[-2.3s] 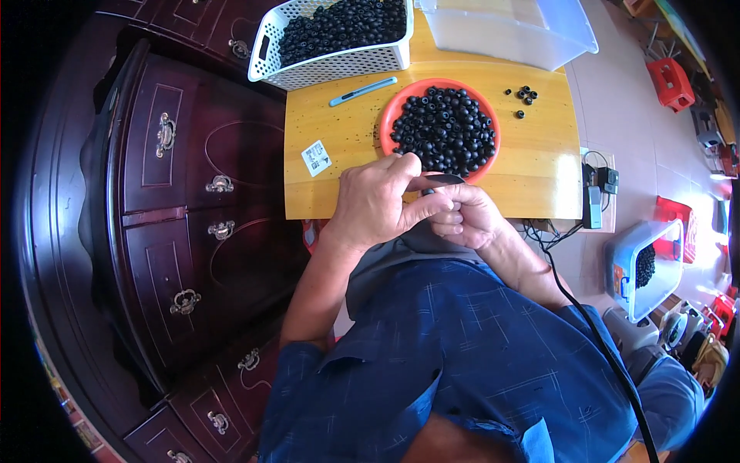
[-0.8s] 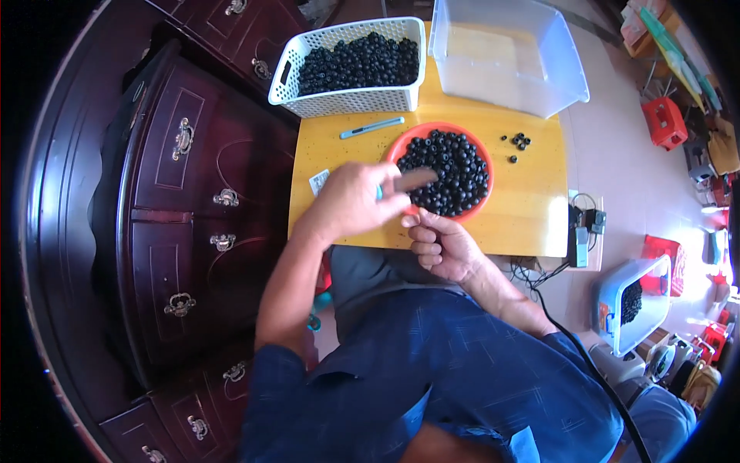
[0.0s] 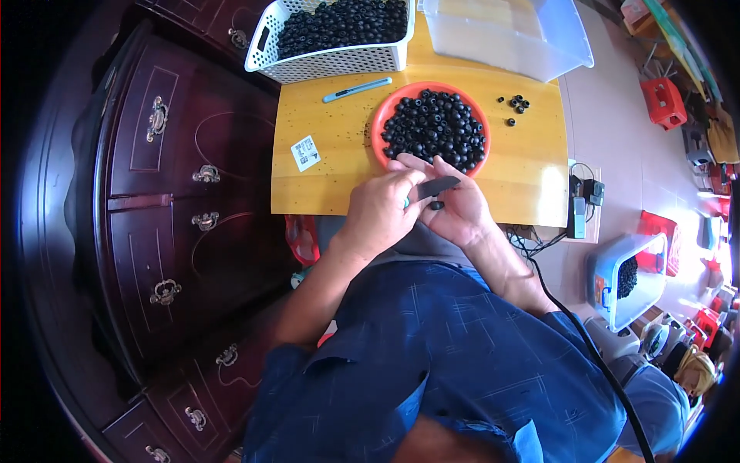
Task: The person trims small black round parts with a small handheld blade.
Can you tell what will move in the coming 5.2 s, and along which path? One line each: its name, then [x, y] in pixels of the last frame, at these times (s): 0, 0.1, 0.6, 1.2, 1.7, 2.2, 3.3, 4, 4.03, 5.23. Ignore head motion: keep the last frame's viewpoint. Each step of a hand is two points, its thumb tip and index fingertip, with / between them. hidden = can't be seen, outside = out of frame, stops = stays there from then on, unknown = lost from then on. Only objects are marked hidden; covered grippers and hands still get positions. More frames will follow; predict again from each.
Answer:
small knife with teal handle: [425, 190] [422, 188] [402, 182] [403, 201] [418, 182] [433, 182] [418, 172] [412, 124] [396, 104] [442, 183]
small black round part: hidden hidden [423, 183] [431, 184] [439, 192] [438, 192] [443, 168] hidden hidden hidden
left hand: [424, 199]/[427, 175] [424, 196]/[423, 173] [423, 190]/[422, 176] [438, 192]/[435, 170] [452, 205]/[425, 180] [454, 203]/[420, 185] [438, 176]/[440, 156] [418, 139]/[403, 136] [411, 116]/[393, 109] [455, 189]/[455, 174]
right hand: [438, 156]/[400, 155] [438, 157]/[403, 157] [439, 174]/[414, 175] [447, 176]/[440, 186] [453, 184]/[441, 190] [453, 187]/[432, 179] [454, 163]/[453, 171] [448, 161]/[431, 171] [448, 160]/[429, 170] [468, 173]/[459, 180]

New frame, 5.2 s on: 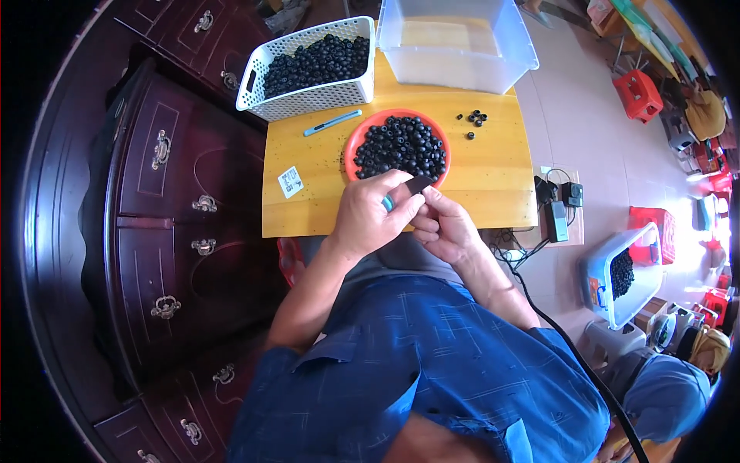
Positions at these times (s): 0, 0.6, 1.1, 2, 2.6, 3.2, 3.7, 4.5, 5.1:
small knife with teal handle: [404, 192] [392, 208] [410, 174] [385, 185] [385, 199] [379, 199] [333, 123] [387, 197] [384, 206]
small black round part: hidden [412, 184] [423, 185] [394, 196] hidden hidden hidden hidden hidden
left hand: [416, 196]/[414, 183] [408, 191]/[407, 181] [432, 196]/[406, 181] [405, 205]/[371, 187] [403, 214]/[372, 202] [395, 212]/[368, 201] [354, 129]/[341, 112] [399, 200]/[394, 184] [394, 205]/[390, 186]
right hand: [430, 183]/[422, 190] [424, 179]/[421, 191] [435, 175]/[420, 181] [403, 192]/[387, 189] [401, 199]/[392, 195] [396, 203]/[381, 200] [407, 178]/[387, 188] [415, 173]/[392, 173] [405, 185]/[393, 192]

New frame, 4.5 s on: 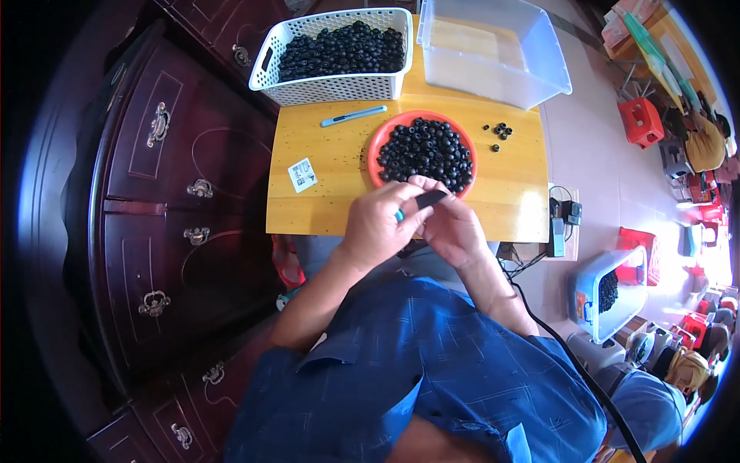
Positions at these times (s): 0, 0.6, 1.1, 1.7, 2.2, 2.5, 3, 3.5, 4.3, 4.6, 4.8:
small knife with teal handle: [416, 205] [413, 214] [410, 237] [413, 193] [412, 193] [409, 192] [389, 193] [367, 211] [388, 211] stops
left hand: [427, 209]/[425, 192] [422, 214]/[422, 195] [422, 215]/[423, 200] [433, 208]/[402, 195] [430, 209]/[396, 196] [428, 206]/[396, 194] [409, 203]/[386, 203] [383, 217]/[368, 225] [402, 218]/[392, 212] [401, 217]/[387, 220] [400, 217]/[387, 219]
right hand: [445, 183]/[420, 179] [433, 194]/[420, 199] [439, 188]/[426, 191] [436, 193]/[406, 193] [432, 193]/[397, 193] [428, 191]/[397, 194] [424, 182]/[410, 184] [389, 91]/[401, 66] [404, 167]/[416, 142] [407, 162]/[415, 146] [406, 157]/[414, 147]

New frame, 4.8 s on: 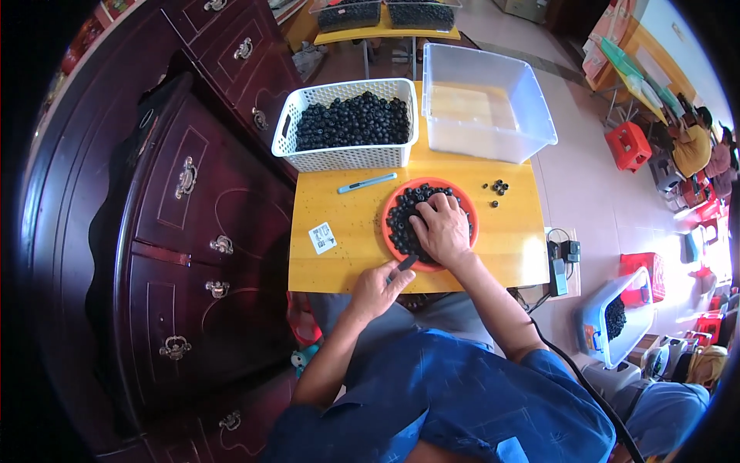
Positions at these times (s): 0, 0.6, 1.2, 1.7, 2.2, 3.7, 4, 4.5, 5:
handful of small black round parts: hidden [432, 211] [449, 221] [442, 230] [442, 232] [420, 284] [424, 287] stops
left hand: [414, 274]/[401, 276] [411, 272]/[400, 276] [410, 273]/[401, 279] [415, 273]/[404, 281] [414, 273]/[404, 279] [409, 265]/[408, 262] [410, 264]/[412, 259] [411, 268]/[411, 261] [418, 274]/[401, 258]
right hand: [416, 220]/[422, 210] [419, 206]/[422, 204] [458, 198]/[438, 192] [455, 205]/[432, 198] [458, 205]/[435, 198] [418, 252]/[406, 268] [418, 257]/[406, 272] [420, 260]/[408, 272] [430, 257]/[418, 267]

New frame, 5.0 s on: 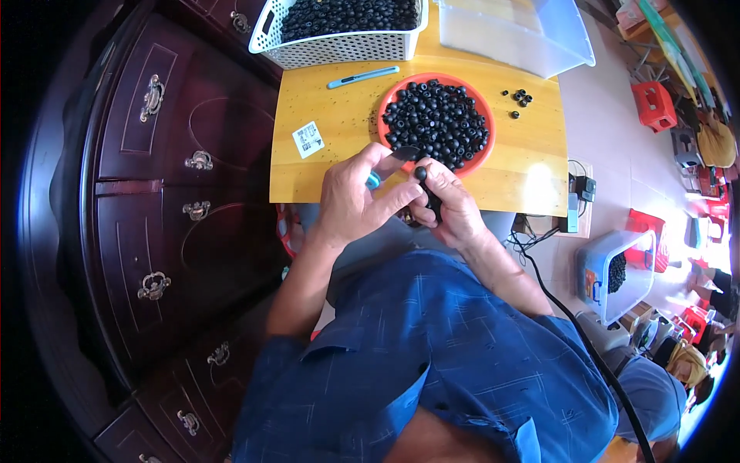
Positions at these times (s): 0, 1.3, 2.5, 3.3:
small knife with teal handle: [390, 164] [398, 173] [421, 189] [399, 176]
handful of small black round parts: [432, 203] [420, 213] [441, 199] [433, 205]
left hand: [418, 184]/[398, 163] [405, 187]/[391, 176] [418, 191]/[418, 178] [414, 180]/[406, 169]
right hand: [435, 164]/[419, 175] [412, 183]/[399, 199] [447, 159]/[413, 152] [429, 171]/[414, 175]

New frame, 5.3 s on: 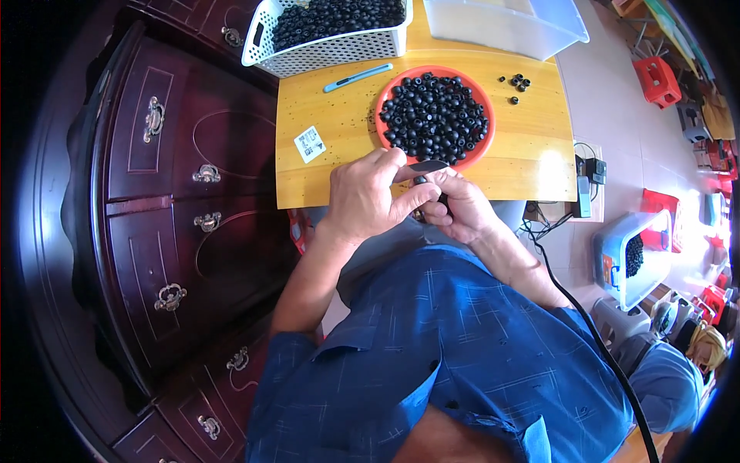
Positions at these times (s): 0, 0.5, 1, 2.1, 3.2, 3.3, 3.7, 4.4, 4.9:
small knife with teal handle: [413, 170] [409, 180] [321, 49] [396, 178] [408, 172] [410, 172] [413, 173] [416, 175] [402, 170]
left hand: [437, 189]/[402, 171] [424, 188]/[404, 180] [362, 64]/[336, 40] [415, 182]/[414, 170] [436, 193]/[405, 173] [437, 194]/[406, 175] [436, 189]/[404, 178] [437, 188]/[405, 178] [405, 187]/[387, 180]
right hand: [429, 170]/[404, 173] [421, 176]/[408, 185] [422, 178]/[401, 187] [430, 164]/[422, 176] [432, 165]/[422, 181] [432, 166]/[418, 180] [433, 169]/[407, 174] [431, 168]/[411, 169] [419, 172]/[403, 185]

